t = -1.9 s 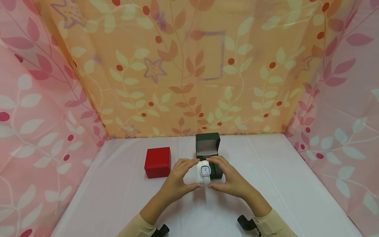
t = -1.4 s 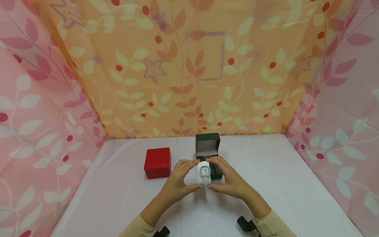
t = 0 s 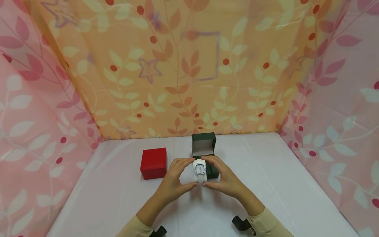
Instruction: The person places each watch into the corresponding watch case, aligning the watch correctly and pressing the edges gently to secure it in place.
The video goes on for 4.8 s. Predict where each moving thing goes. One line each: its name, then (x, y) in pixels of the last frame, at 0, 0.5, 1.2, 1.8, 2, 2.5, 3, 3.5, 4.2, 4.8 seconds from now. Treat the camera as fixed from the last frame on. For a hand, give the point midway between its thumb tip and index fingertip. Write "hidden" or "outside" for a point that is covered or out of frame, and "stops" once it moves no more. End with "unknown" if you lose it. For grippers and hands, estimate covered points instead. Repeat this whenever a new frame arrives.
white watch on white cushion: (200, 170) (199, 170) (199, 170) (199, 172) (199, 172) (198, 171) (197, 170) (199, 170) (201, 168) (206, 163)
left hand: (196, 173) (195, 173) (195, 173) (196, 175) (196, 175) (195, 174) (193, 173) (194, 173) (196, 170) (201, 164)
right hand: (201, 172) (201, 171) (199, 172) (198, 173) (198, 174) (199, 172) (201, 171) (202, 171) (205, 169) (210, 163)

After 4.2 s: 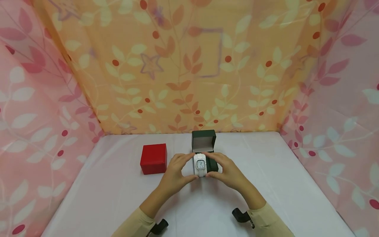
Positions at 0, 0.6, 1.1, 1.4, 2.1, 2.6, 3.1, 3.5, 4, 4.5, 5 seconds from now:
white watch on white cushion: (200, 165) (206, 160) (206, 157) (207, 157) (207, 158) stops
left hand: (196, 167) (201, 161) (201, 158) (202, 158) (203, 159) (203, 160) stops
right hand: (204, 166) (210, 160) (210, 158) (210, 157) (209, 158) (209, 160) stops

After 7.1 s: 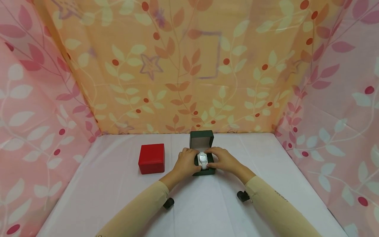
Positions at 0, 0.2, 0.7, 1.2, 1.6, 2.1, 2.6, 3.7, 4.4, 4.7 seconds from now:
left hand: (199, 161) (199, 160) (199, 160) (195, 155) (189, 146) (189, 137) (191, 137) (192, 138) (192, 142) (192, 143)
right hand: (205, 160) (205, 159) (205, 159) (211, 154) (217, 144) (215, 137) (212, 135) (212, 138) (213, 141) (213, 141)

